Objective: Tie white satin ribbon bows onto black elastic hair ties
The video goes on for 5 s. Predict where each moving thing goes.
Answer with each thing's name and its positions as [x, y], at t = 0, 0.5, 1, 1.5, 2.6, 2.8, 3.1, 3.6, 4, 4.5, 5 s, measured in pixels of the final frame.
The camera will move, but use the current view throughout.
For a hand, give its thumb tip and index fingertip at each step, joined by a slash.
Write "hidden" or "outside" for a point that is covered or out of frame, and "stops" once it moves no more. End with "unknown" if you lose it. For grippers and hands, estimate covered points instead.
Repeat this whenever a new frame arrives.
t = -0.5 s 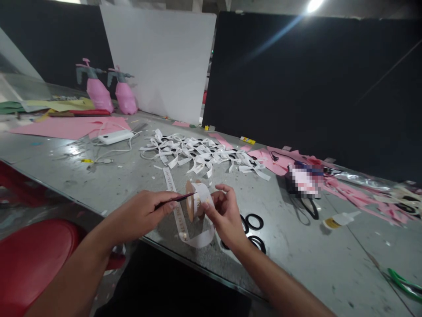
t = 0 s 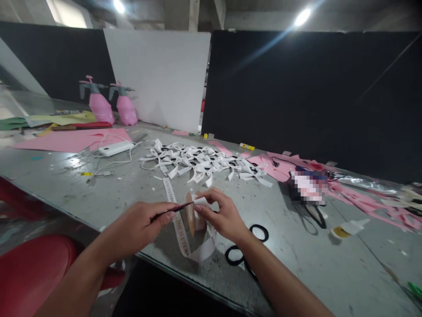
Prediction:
brown cardboard ribbon spool: [194, 215] [194, 216] [194, 218] [193, 219] stops
slim dark red craft knife: [171, 210] [173, 205] [175, 201] [175, 202] [176, 202] [179, 198] [179, 197] [181, 197] [183, 198] stops
left hand: [175, 214]/[184, 207] [175, 209]/[182, 203] [177, 205]/[183, 201] [174, 206]/[175, 212] [180, 191]/[175, 203] [188, 199]/[183, 207] [186, 201]/[185, 206] [189, 200]/[194, 201] [196, 204]/[189, 212] [194, 199]/[186, 207] [194, 197]/[183, 208]
right hand: [195, 205]/[195, 201] [196, 204]/[196, 205] [200, 200]/[196, 205] [200, 202]/[196, 204] [201, 204]/[195, 207] [202, 203]/[195, 208] [201, 204]/[195, 207] [200, 206]/[194, 209] [200, 207]/[196, 209] [194, 195]/[193, 203] [195, 198]/[195, 205]

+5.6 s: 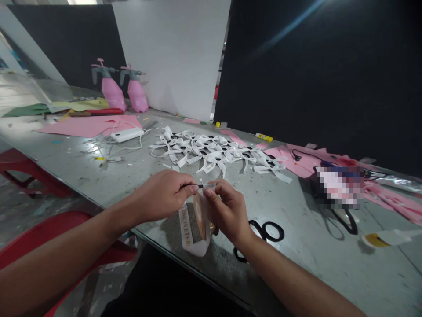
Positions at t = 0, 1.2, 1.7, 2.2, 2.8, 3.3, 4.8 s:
left hand: [197, 188]/[187, 199] [190, 192]/[182, 203] [193, 190]/[184, 203] [197, 190]/[189, 202] [198, 190]/[190, 202] [198, 191]/[190, 201] [188, 190]/[183, 201]
right hand: [206, 189]/[207, 200] [202, 193]/[202, 203] [201, 192]/[203, 202] [201, 192]/[204, 203] [202, 192]/[204, 203] [202, 193]/[204, 204] [199, 196]/[198, 205]

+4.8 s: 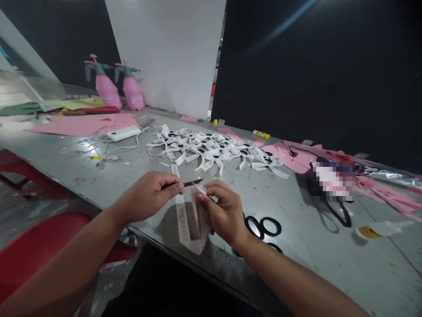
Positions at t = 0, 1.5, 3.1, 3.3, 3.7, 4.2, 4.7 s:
brown cardboard ribbon spool: [198, 214] [196, 214] [157, 179] stops
slim dark red craft knife: [183, 185] [145, 199] stops
white satin ribbon length with gold lettering: [186, 240] [202, 232] hidden hidden [233, 201] [217, 213] [250, 230]
left hand: [187, 188]/[182, 199] [196, 199]/[196, 202] [169, 171]/[167, 159] [230, 224]/[230, 188] [244, 192]/[236, 201] [236, 194]/[228, 202] [234, 185]/[224, 175]
right hand: [198, 194]/[197, 202] [206, 185]/[204, 200] unknown

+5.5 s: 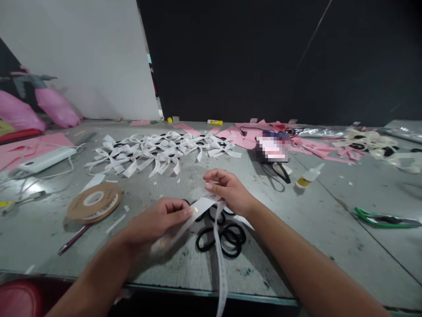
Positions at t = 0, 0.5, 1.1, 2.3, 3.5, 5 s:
white satin ribbon length with gold lettering: [206, 206] [195, 218] [183, 209] [186, 196] [177, 198] [191, 234]
left hand: [198, 208]/[189, 222] [194, 204]/[196, 210] [182, 198]/[185, 190] [191, 205]/[191, 207] [180, 199]/[183, 197] [197, 257]/[196, 252]
right hand: [203, 186]/[204, 179] [198, 199]/[187, 189] [187, 206]/[181, 208] [185, 203]/[183, 195] [181, 221]/[180, 203] [199, 209]/[180, 195]

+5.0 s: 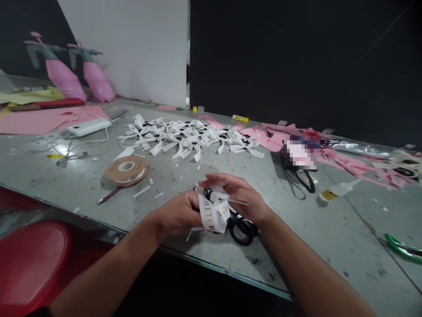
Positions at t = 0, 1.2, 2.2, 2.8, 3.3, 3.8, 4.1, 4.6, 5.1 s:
white satin ribbon length with gold lettering: [214, 211] [210, 195] [209, 187] [210, 187] [215, 198] [215, 200] [203, 182] [203, 185] [205, 189]
left hand: [220, 230]/[216, 227] [216, 203]/[209, 208] [208, 199]/[207, 199] [212, 201]/[211, 195] [217, 209]/[211, 209] [217, 217]/[213, 215] [205, 196]/[202, 192] [200, 193]/[199, 195] [209, 204]/[207, 200]
right hand: [223, 192]/[206, 177] [209, 191]/[207, 195] [209, 186]/[206, 193] [210, 185]/[210, 194] [214, 183]/[210, 186] [209, 189]/[208, 194] [209, 187]/[205, 189] [210, 188]/[207, 190] [211, 185]/[206, 189]

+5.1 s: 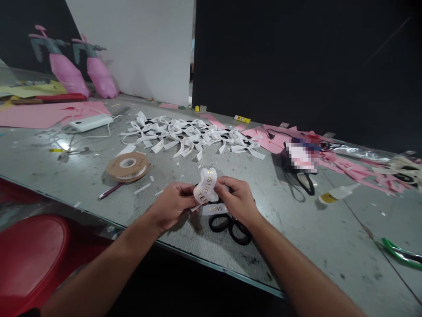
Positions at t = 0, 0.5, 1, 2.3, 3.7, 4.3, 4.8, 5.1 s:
white satin ribbon length with gold lettering: [206, 188] [203, 185] [201, 179] [211, 190] [210, 183] [203, 186] stops
left hand: [209, 202]/[207, 199] [208, 194]/[204, 186] [205, 190]/[201, 187] [204, 189]/[204, 186] [199, 187]/[202, 186] [197, 182]/[198, 187] [194, 179]/[196, 188] [198, 184]/[198, 189]
right hand: [212, 184]/[207, 188] [209, 187]/[209, 191] [211, 182]/[216, 190] [211, 185]/[209, 175] [211, 184]/[220, 176] [208, 187]/[211, 177] [202, 192]/[204, 182] [205, 189]/[206, 189]

